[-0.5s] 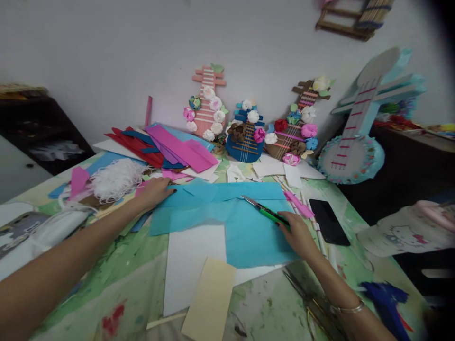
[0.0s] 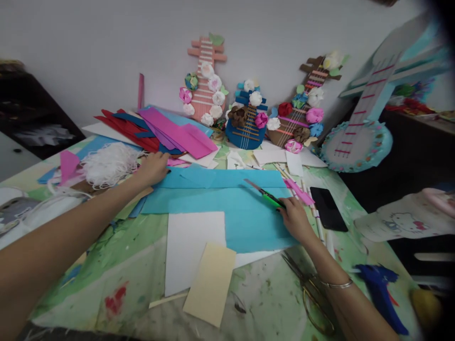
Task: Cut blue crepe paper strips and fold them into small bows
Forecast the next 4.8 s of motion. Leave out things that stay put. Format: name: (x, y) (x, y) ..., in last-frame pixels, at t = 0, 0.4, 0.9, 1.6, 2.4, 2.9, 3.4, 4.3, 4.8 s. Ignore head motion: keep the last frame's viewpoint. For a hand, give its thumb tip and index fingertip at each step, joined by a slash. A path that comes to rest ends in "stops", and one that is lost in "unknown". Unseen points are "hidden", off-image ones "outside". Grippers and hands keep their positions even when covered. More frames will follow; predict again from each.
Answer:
green utility knife: (271, 200) (284, 218) (281, 221) (284, 225) (283, 227) (273, 228) (274, 229) (240, 175) (239, 172)
pale yellow rectangular card: (210, 283) (211, 288) (223, 291) (239, 228) (240, 238) (238, 237) (238, 239) (239, 238) (242, 242)
left hand: (177, 165)/(177, 156) (195, 309)/(220, 270) (188, 297)/(217, 276) (237, 251)/(244, 239) (235, 263)/(240, 255) (230, 268)/(241, 257) (232, 269)/(241, 258) (241, 262)/(241, 248) (238, 267)/(239, 240)
right hand: (280, 208)/(277, 202) (282, 215)/(282, 211) (282, 213)/(282, 217) (289, 208)/(279, 219) (285, 216)/(276, 218) (274, 231)/(270, 215) (273, 236)/(267, 214) (237, 185)/(239, 178) (238, 178)/(239, 173)

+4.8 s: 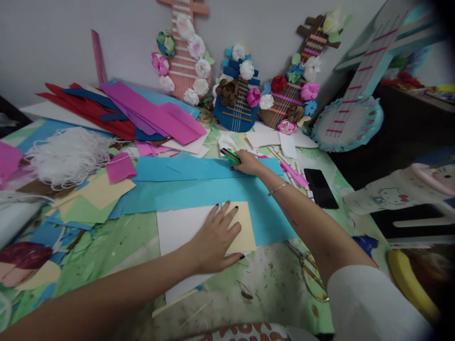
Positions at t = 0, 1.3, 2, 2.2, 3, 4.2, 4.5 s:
green utility knife: (232, 157) (227, 153) (265, 210) (264, 214) (267, 224) (258, 219) (256, 227)
pale yellow rectangular card: (241, 228) (237, 223) (236, 219) (235, 220) (235, 222) stops
left hand: (241, 255)/(239, 229) (234, 245)/(232, 216) (237, 249)/(242, 232) (235, 251)/(242, 236) (235, 251)/(240, 236) (229, 222)/(231, 223) (226, 218)/(232, 213)
right hand: (232, 164)/(232, 159) (231, 161)/(230, 155) (257, 219)/(258, 217) (253, 224)/(254, 220) (252, 223)/(254, 215) (250, 229)/(250, 216) (248, 244)/(246, 212)

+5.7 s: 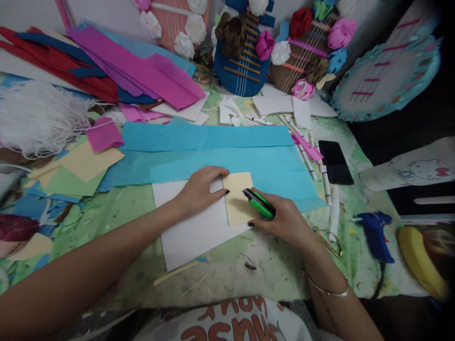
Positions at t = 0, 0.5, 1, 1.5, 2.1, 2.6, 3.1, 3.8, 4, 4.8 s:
green utility knife: (260, 206) (259, 205) (259, 205) (258, 205) (300, 193) (305, 194) (326, 193) (291, 201) (288, 199) (281, 201)
pale yellow rectangular card: (240, 198) (239, 199) (239, 199) (239, 200) (246, 200) (250, 204) (250, 203) (248, 199) stops
left hand: (226, 189)/(229, 175) (228, 189)/(232, 178) (226, 191)/(229, 169) (226, 190)/(240, 183) (234, 200)/(242, 187) (247, 214)/(252, 185) (246, 212)/(250, 183) (250, 214)/(253, 182) stops
right hand: (253, 220)/(249, 189) (252, 219)/(249, 189) (251, 219)/(250, 188) (251, 219)/(249, 188) (306, 190)/(296, 167) (314, 194)/(307, 170) (319, 180)/(294, 171) (273, 188)/(272, 172) (273, 187)/(269, 174) (268, 190)/(263, 176)

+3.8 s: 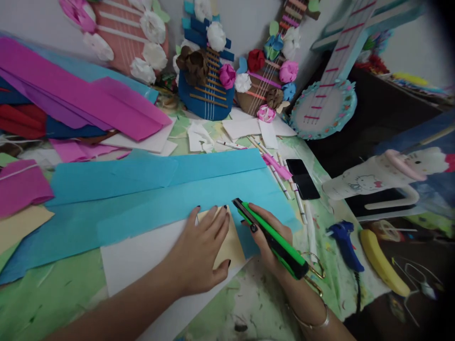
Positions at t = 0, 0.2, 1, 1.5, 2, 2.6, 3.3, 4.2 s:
green utility knife: (272, 239) (269, 237) (263, 240) (260, 241) (259, 242) (255, 244) (255, 246) (257, 248)
right hand: (253, 225)/(250, 206) (252, 224)/(247, 209) (248, 226)/(241, 212) (246, 229)/(238, 213) (246, 229)/(237, 214) (244, 231)/(235, 216) stops

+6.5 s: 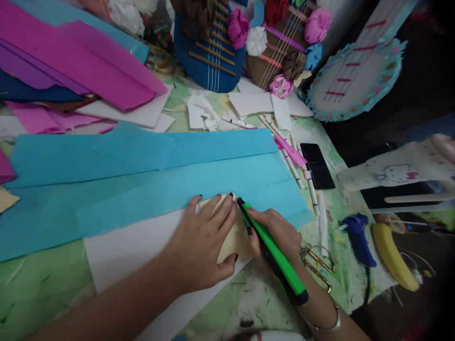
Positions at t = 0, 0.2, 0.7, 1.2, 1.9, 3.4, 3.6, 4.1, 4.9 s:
green utility knife: (273, 251) (273, 251) (275, 254) (277, 256) (278, 258) (281, 265) (285, 270) (285, 269) (282, 266)
right hand: (255, 228)/(248, 214) (256, 227)/(248, 214) (256, 229)/(249, 214) (258, 231)/(250, 218) (259, 234)/(252, 219) (259, 237)/(251, 223) stops

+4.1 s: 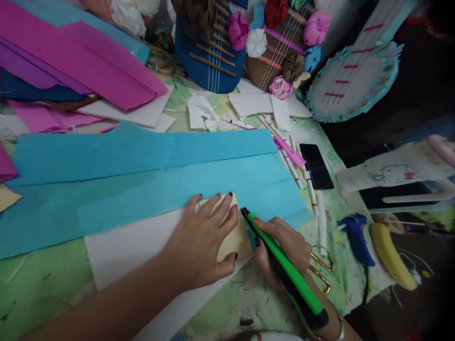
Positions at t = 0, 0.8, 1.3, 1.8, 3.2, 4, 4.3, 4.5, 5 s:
green utility knife: (284, 267) (281, 264) (281, 266) (283, 268) (286, 278) (284, 284) (285, 286) (284, 286) (287, 290)
right hand: (263, 239)/(255, 221) (260, 238)/(254, 220) (260, 238)/(253, 223) (261, 239)/(254, 225) (265, 246)/(256, 233) (264, 251)/(254, 237) (264, 253)/(255, 238) (264, 252)/(255, 240) (265, 255)/(257, 243)

